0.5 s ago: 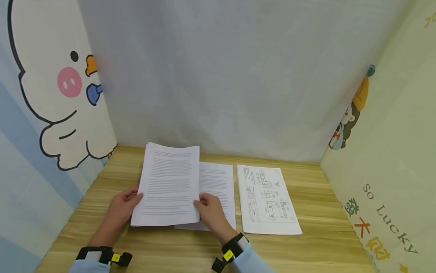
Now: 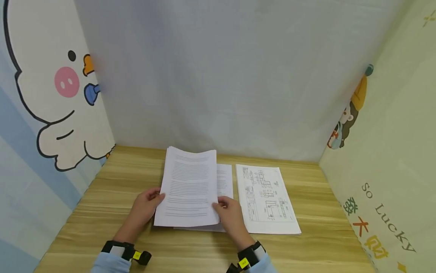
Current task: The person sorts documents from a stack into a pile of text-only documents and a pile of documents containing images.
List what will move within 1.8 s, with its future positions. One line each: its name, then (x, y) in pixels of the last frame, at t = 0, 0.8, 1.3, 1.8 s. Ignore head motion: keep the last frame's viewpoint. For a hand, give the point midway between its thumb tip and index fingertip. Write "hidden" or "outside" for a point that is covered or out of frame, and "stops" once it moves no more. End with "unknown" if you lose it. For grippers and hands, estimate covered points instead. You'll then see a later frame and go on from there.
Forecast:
stack of printed text documents: (189, 188) (206, 189) (206, 194) (206, 194)
left hand: (165, 188) (182, 187) (184, 191) (183, 193)
right hand: (211, 198) (226, 201) (225, 205) (227, 207)

